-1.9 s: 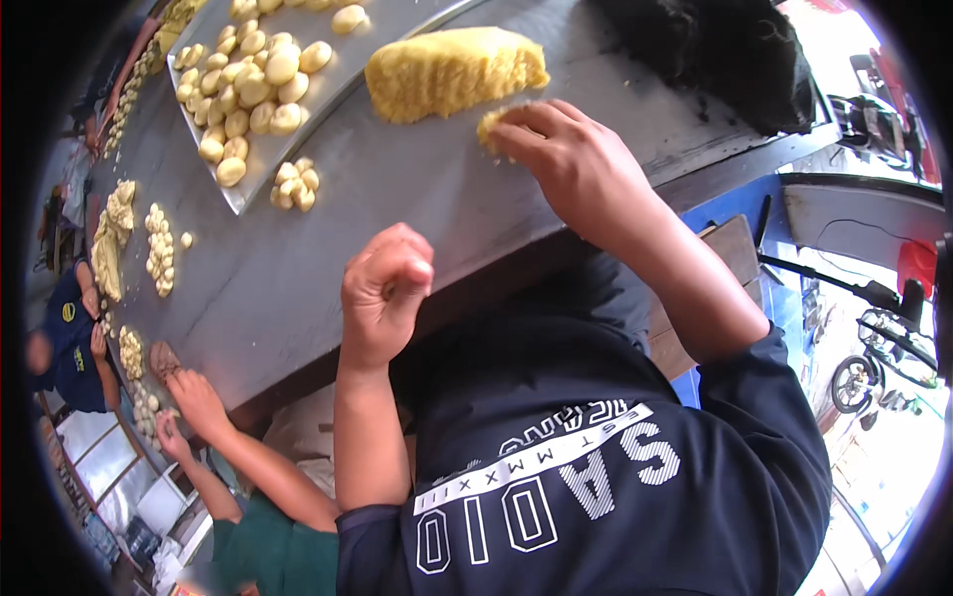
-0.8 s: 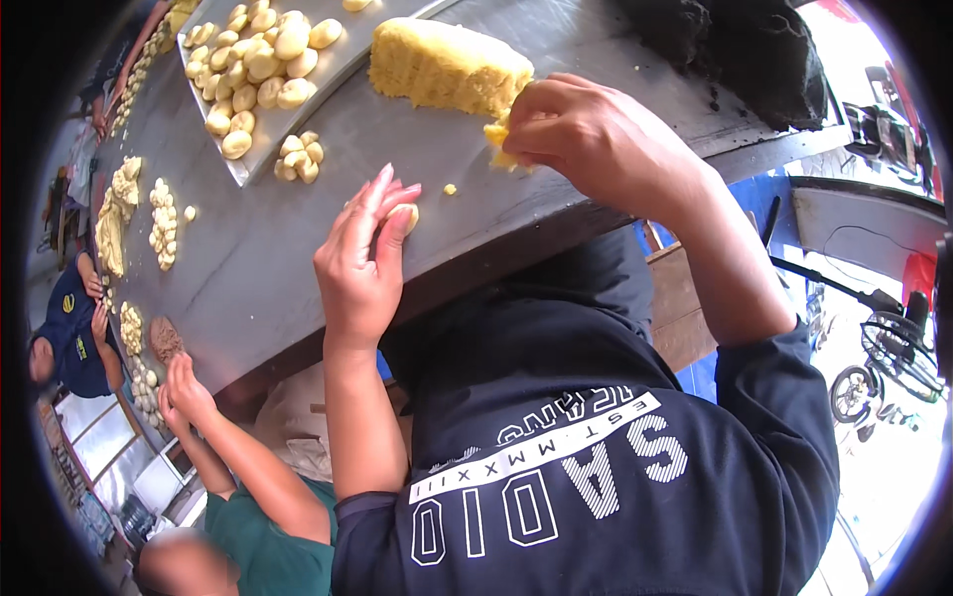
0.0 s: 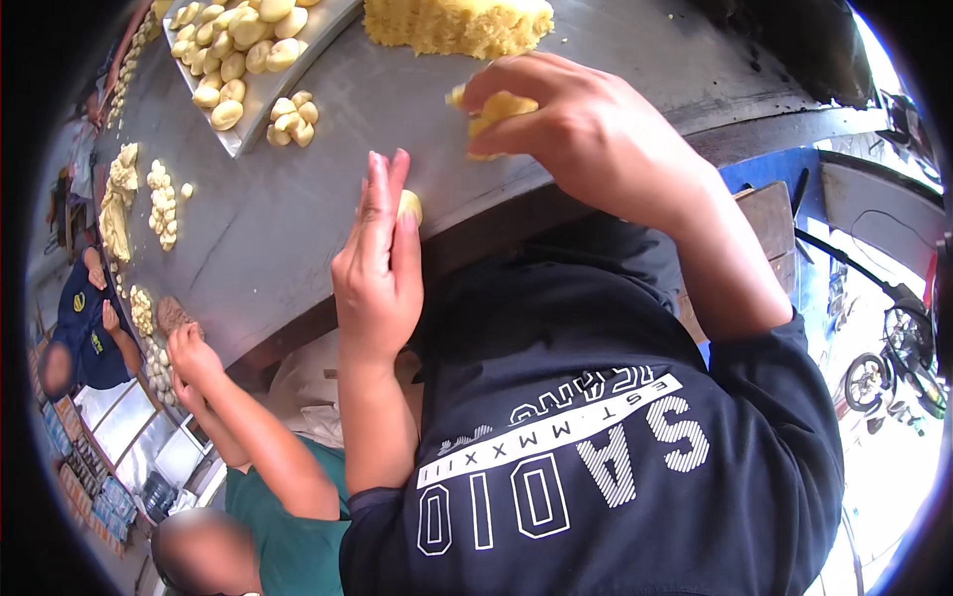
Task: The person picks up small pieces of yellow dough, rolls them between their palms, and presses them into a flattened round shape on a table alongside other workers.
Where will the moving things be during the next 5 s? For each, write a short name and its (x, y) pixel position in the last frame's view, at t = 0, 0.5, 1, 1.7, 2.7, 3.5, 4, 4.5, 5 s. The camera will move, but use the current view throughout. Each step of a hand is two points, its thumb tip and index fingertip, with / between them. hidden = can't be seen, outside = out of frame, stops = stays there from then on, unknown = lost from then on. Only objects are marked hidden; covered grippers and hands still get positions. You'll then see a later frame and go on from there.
small pale dough piece: hidden hidden hidden hidden (304, 174) (352, 183) (378, 202) stops
small lump of yellow filling: (499, 119) (565, 89) (464, 145) (521, 81) (649, 32) (490, 116) (528, 91) (532, 98) (532, 118)
left hand: (426, 216)/(391, 155) (387, 225)/(369, 177) (419, 213)/(360, 157) (388, 181)/(372, 175) (287, 171)/(283, 168) (392, 193)/(361, 173) (400, 228)/(385, 194) (443, 72)/(416, 97) (360, 202)/(348, 186)
right hand: (513, 152)/(481, 142) (568, 97)/(551, 76) (489, 177)/(475, 173) (545, 103)/(527, 92) (668, 57)/(652, 36) (532, 142)/(508, 137) (551, 106)/(522, 82) (542, 117)/(534, 89) (553, 139)/(528, 103)

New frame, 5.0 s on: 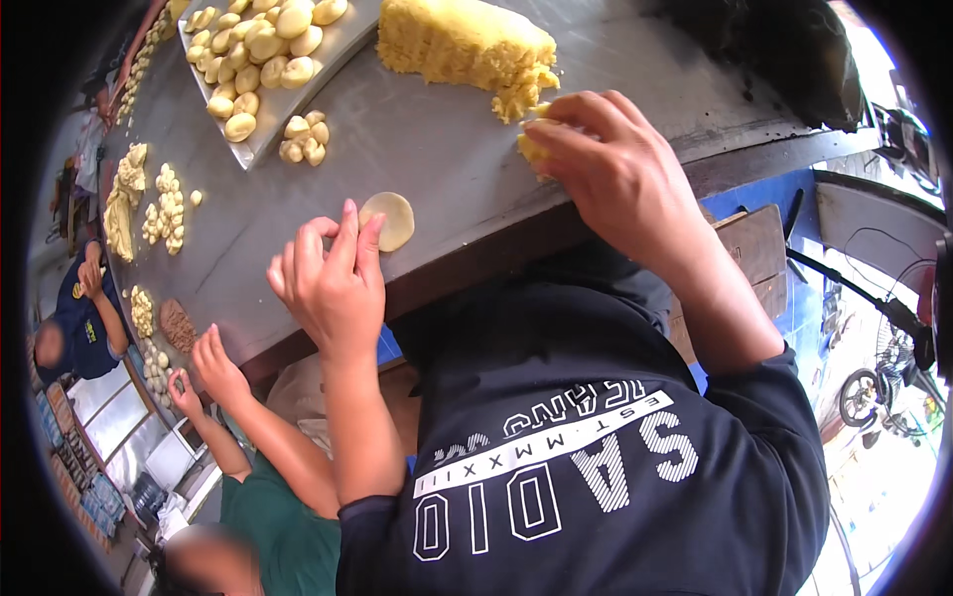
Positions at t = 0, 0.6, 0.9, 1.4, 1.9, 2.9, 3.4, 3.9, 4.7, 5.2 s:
small pale dough piece: (387, 221) (415, 174) (414, 179) (411, 203) (446, 250) (423, 224) (431, 246) (427, 238) (422, 226) (416, 214)
small lump of yellow filling: (535, 146) (472, 169) (432, 173) (424, 193) (446, 244) hidden hidden hidden hidden hidden
small lump of yellow filling: hidden hidden hidden hidden hidden hidden hidden (520, 122) (487, 128) (489, 157)
left hand: (369, 218)/(357, 202) (374, 171)/(365, 137) (350, 204)/(393, 125) (432, 190)/(421, 161) (515, 283)/(467, 223) (476, 232)/(443, 194) (488, 233)/(454, 234) (430, 205)/(425, 228) (424, 233)/(425, 168) (432, 214)/(404, 161)
right hand: (553, 166)/(532, 132) (494, 192)/(476, 165) (464, 187)/(440, 167) (454, 216)/(427, 192) (455, 226)/(422, 173) (499, 182)/(491, 165) (491, 184)/(456, 156) (553, 117)/(509, 103) (536, 145)/(504, 140) (503, 182)/(473, 163)

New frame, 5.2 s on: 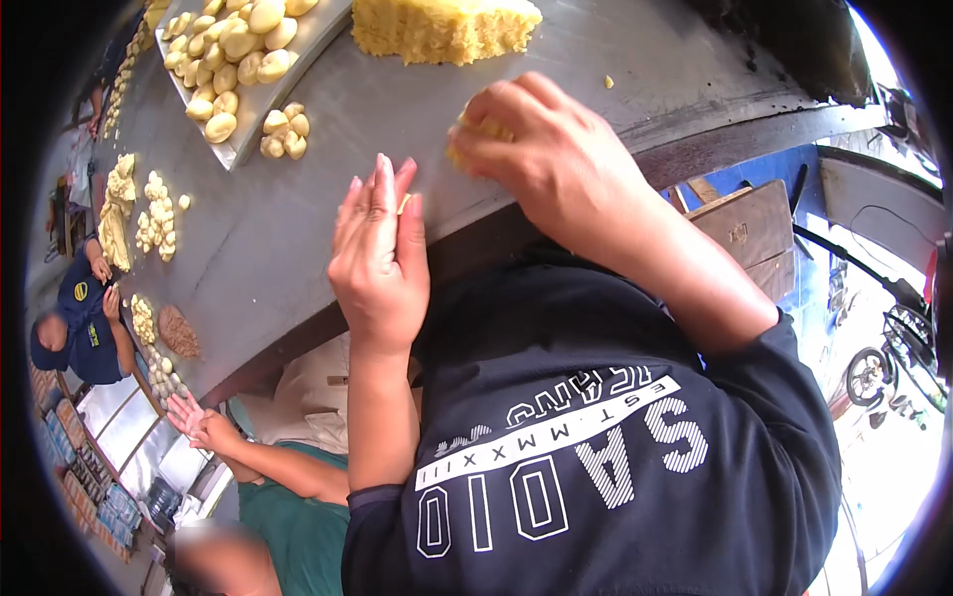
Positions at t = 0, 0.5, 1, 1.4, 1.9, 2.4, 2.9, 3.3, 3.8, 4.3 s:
small pale dough piece: hidden hidden hidden hidden (284, 170) (279, 186) (242, 178) (380, 207) (342, 184) (347, 202)
small lump of yellow filling: (476, 139) (509, 99) (507, 77) (511, 98) (516, 126) (466, 112) (547, 109) (579, 141) (545, 111) (516, 95)
left hand: (421, 202)/(387, 149) (393, 209)/(381, 208) (404, 170)/(387, 167) (201, 171)/(215, 147) (298, 173)/(275, 170) (261, 198)/(248, 186) (228, 185)/(216, 179) (388, 212)/(376, 193) (333, 179)/(340, 157) (367, 204)/(348, 184)
right hand: (493, 164)/(460, 146) (530, 127)/(496, 115) (525, 118)/(508, 107) (513, 107)/(487, 90) (540, 131)/(521, 118) (496, 138)/(490, 134) (544, 133)/(532, 104) (605, 152)/(589, 142) (563, 81)/(528, 47) (533, 109)/(516, 78)

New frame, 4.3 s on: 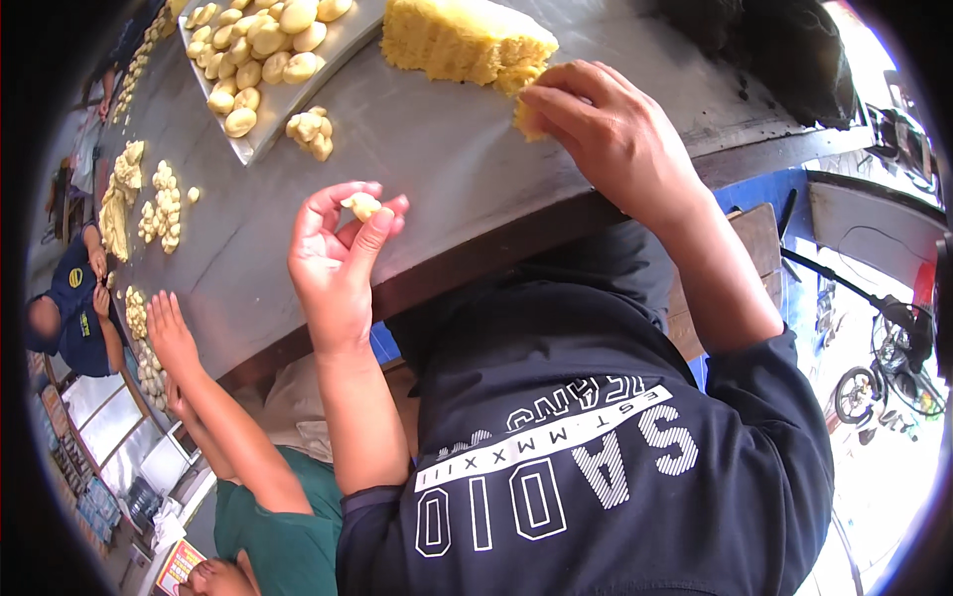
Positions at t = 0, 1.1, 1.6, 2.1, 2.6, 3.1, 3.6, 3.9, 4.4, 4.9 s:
small pale dough piece: (363, 206) hidden (385, 215) (392, 196) (410, 213) (433, 257) (379, 220) (336, 218) (422, 235) (444, 241)
small lump of yellow filling: (530, 118) (552, 125) (562, 141) (469, 181) (421, 212) hidden hidden hidden hidden hidden
left hand: (383, 209)/(366, 189) (453, 85)/(425, 114) (351, 174)/(336, 166) (359, 197)/(339, 169) (446, 202)/(421, 188) (507, 275)/(453, 228) (331, 238)/(395, 195) (314, 208)/(343, 191) (484, 244)/(445, 212) (508, 249)/(458, 233)
right hand: (544, 131)/(531, 101) (558, 131)/(555, 111) (552, 142)/(547, 113) (495, 207)/(480, 184) (461, 245)/(439, 231) (442, 234)/(389, 183) (530, 142)/(507, 125) (420, 198)/(418, 192) (474, 216)/(455, 211) (513, 149)/(485, 123)

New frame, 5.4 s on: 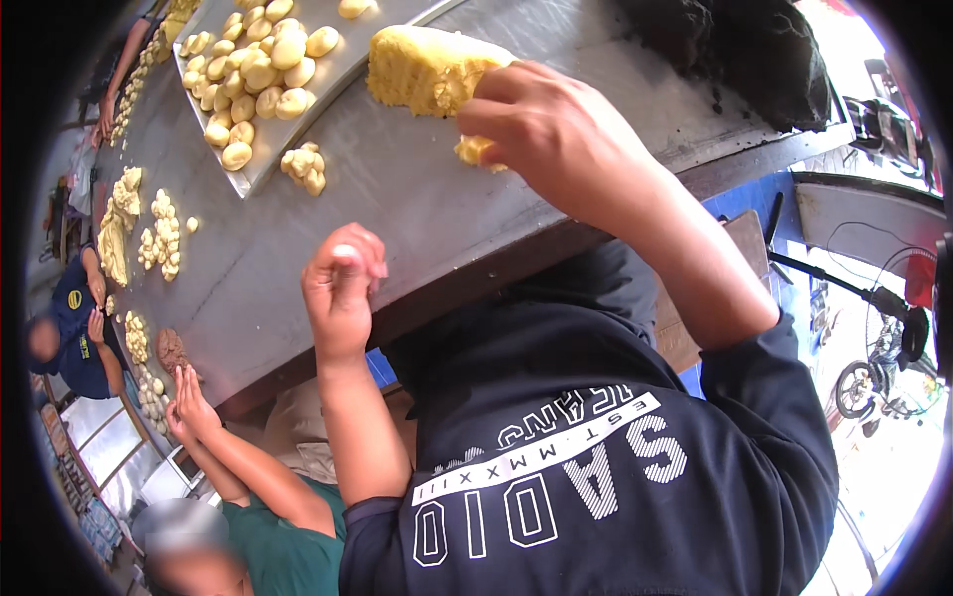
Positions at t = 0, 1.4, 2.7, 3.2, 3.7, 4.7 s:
small pale dough piece: hidden (414, 256) (401, 259) (411, 259) (399, 281) hidden
small lump of yellow filling: (476, 149) (494, 173) (508, 188) (507, 176) (512, 165) (500, 177)
left hand: (352, 253)/(374, 271) (414, 263)/(400, 199) (423, 248)/(355, 207) (406, 252)/(391, 251) (408, 284)/(389, 263) (343, 221)/(340, 205)
right hand: (497, 141)/(481, 137) (511, 192)/(479, 177) (518, 201)/(493, 191) (524, 194)/(502, 176) (536, 187)/(523, 163) (504, 187)/(482, 168)

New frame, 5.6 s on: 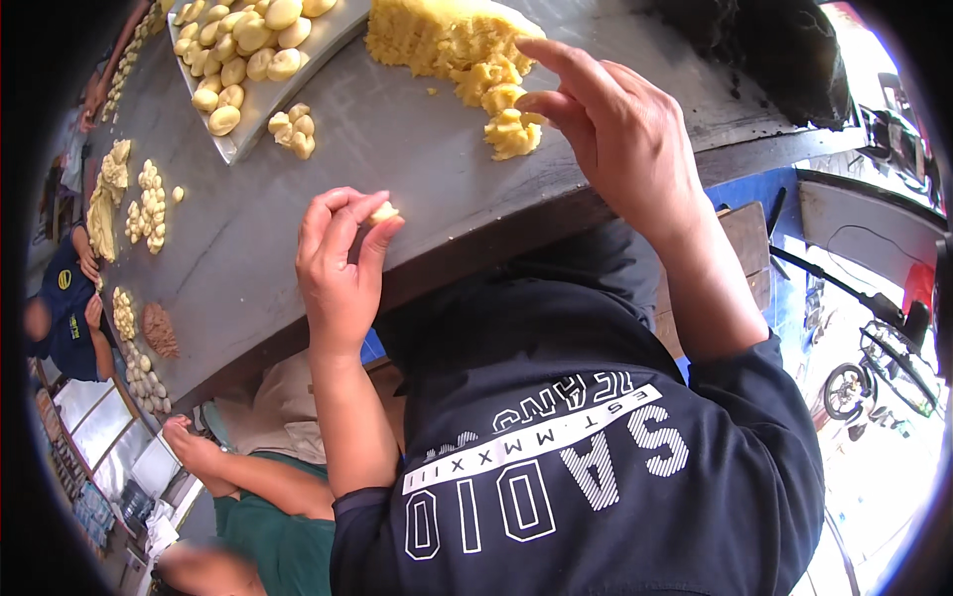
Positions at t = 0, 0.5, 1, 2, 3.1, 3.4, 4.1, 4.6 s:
small pale dough piece: (383, 213) (385, 206) (390, 208) (386, 211) (400, 244) (423, 260) (400, 225) (414, 260)
small lump of yellow filling: (512, 136) (501, 136) (503, 122) (504, 154) (403, 233) hidden hidden hidden
left hand: (391, 220)/(375, 194) (395, 215)/(381, 190) (413, 126)/(382, 127) (365, 211)/(357, 200) (485, 275)/(427, 216) (480, 250)/(433, 231) (437, 223)/(413, 202) (464, 247)/(434, 230)
right hand: (529, 115)/(520, 71) (532, 150)/(511, 116) (507, 152)/(494, 121) (529, 169)/(512, 132) (434, 258)/(404, 236) (427, 226)/(377, 171) (482, 158)/(465, 111) (412, 236)/(376, 199)

